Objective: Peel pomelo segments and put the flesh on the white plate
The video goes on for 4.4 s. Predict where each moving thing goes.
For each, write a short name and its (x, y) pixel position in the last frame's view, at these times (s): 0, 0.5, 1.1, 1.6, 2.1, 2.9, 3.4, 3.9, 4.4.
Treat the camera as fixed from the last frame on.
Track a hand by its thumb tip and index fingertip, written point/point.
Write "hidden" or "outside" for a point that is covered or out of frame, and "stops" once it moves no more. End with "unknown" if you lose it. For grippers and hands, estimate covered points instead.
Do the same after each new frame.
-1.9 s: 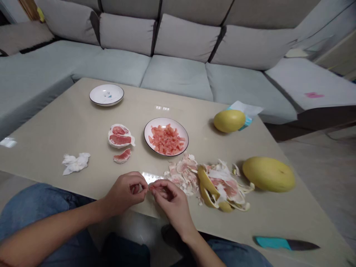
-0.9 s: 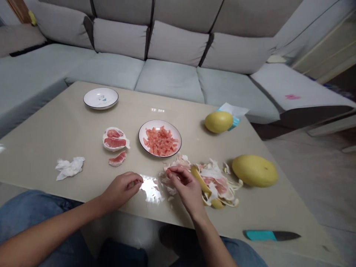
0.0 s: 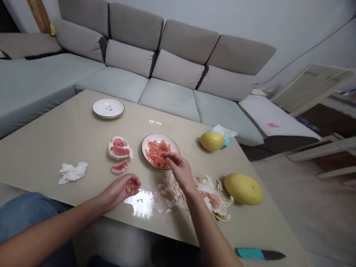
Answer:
small piece of pink pomelo flesh: (130, 188) (140, 201) (155, 196) (150, 194) (153, 201) stops
left hand: (137, 175)/(138, 182) (139, 178)/(149, 185) (152, 204)/(155, 195) (149, 192)/(150, 193) (152, 200)/(153, 202) (151, 199)/(153, 196) (152, 202)/(154, 202) (151, 204)/(150, 198) (153, 206)/(151, 201)
right hand: (168, 158)/(163, 155) (139, 208)/(138, 200) (162, 193)/(154, 196) (157, 199)/(156, 192) (161, 199)/(159, 204) (159, 207)/(160, 200) (168, 202)/(165, 206) (153, 207)/(153, 197) (154, 205)/(150, 203)

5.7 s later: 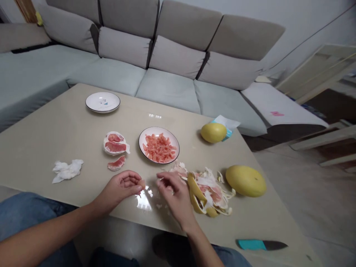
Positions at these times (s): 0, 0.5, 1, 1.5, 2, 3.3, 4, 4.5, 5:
small piece of pink pomelo flesh: (142, 184) (146, 194) (147, 197) (149, 196) (147, 196) (146, 198) (158, 142) hidden hidden
left hand: (143, 186)/(141, 180) (146, 197)/(145, 194) (147, 198)/(145, 196) (145, 196)/(145, 193) (149, 199)/(146, 197) (148, 200)/(144, 202) (162, 143)/(161, 141) unknown
right hand: (159, 180)/(157, 176) (147, 198)/(147, 195) (148, 200)/(145, 197) (152, 197)/(149, 197) (147, 196)/(147, 195) (147, 202)/(149, 201) (175, 145)/(174, 146) (175, 137)/(173, 138) (187, 139)/(180, 135)

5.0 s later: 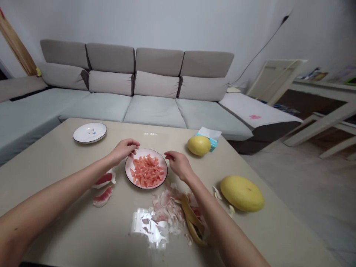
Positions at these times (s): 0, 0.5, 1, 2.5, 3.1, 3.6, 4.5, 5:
pomelo segment with white membrane: (102, 197) (105, 195) (106, 194) (118, 228) (119, 240) (117, 238) (117, 233) (116, 224)
left hand: (138, 147)/(140, 146) (101, 206)/(107, 196) (102, 201)/(108, 194) (121, 233)/(124, 231) (123, 250)/(129, 246) (121, 245)/(123, 245) (122, 239)/(124, 232) (115, 229)/(121, 215)
right hand: (171, 159)/(164, 155) (157, 217)/(147, 212) (142, 228)/(135, 230) (148, 184)/(145, 180) (132, 235)/(126, 237) (129, 233)/(127, 232) (142, 209)/(142, 213) (142, 199)/(138, 200)

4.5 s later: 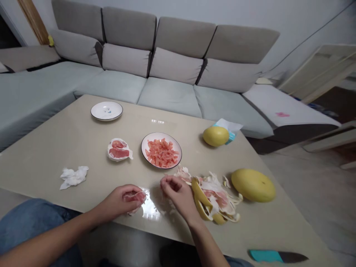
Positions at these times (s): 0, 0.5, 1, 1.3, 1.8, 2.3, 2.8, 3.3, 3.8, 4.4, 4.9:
pomelo segment with white membrane: (136, 198) (134, 191) (139, 187) (136, 188) (142, 203) (142, 205) (135, 193) (139, 198) (139, 201) stops
left hand: (144, 202)/(144, 198) (138, 194)/(141, 185) (140, 188)/(141, 179) (140, 190)/(138, 185) (151, 208)/(149, 203) (149, 211)/(147, 207) (142, 193)/(140, 188) (148, 205)/(145, 192) (148, 209)/(146, 201) (147, 210)/(147, 204) (149, 211)/(146, 205)
right hand: (162, 182)/(161, 185) (161, 175)/(157, 175) (167, 169)/(164, 164) (151, 192)/(149, 189) (155, 208)/(154, 217) (156, 200)/(157, 208) (168, 190)/(164, 190) (151, 209)/(150, 217) (151, 213)/(150, 219) (149, 214)/(149, 221) (149, 213)/(149, 223)

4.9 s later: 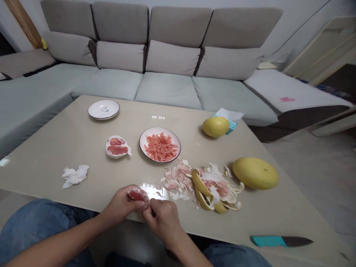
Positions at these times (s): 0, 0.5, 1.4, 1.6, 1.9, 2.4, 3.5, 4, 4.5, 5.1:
right hand: (149, 206)/(150, 216) (167, 188)/(166, 198) (150, 209)/(152, 216) (149, 209)/(154, 219) (148, 209)/(151, 218) (155, 198)/(153, 208) (149, 204)/(147, 213) (151, 201)/(147, 206) (151, 204)/(144, 201) (170, 186)/(164, 185)

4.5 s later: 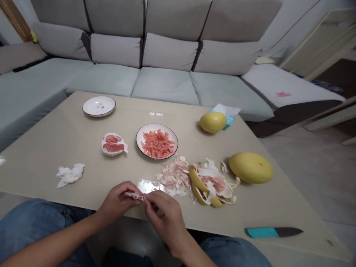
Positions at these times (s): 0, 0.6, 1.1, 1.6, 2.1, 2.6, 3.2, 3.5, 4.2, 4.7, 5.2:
pomelo segment with white membrane: (135, 196) (133, 190) (131, 188) (128, 187) (136, 197) (139, 202) (138, 200) (138, 200) (141, 199) (137, 206) (142, 202)
left hand: (142, 200)/(139, 196) (139, 196)/(138, 191) (137, 190)/(138, 185) (134, 186)/(136, 182) (145, 197)/(142, 199) (148, 204)/(148, 202) unknown
right hand: (147, 201)/(140, 199) (167, 182)/(161, 182) (168, 179)/(162, 171) (155, 174)/(164, 166) (150, 192)/(146, 183) (153, 194)/(152, 199) (165, 185)/(162, 188) (172, 183)/(167, 180) (149, 204)/(145, 203) (155, 203)/(146, 195) (147, 200)/(145, 202)

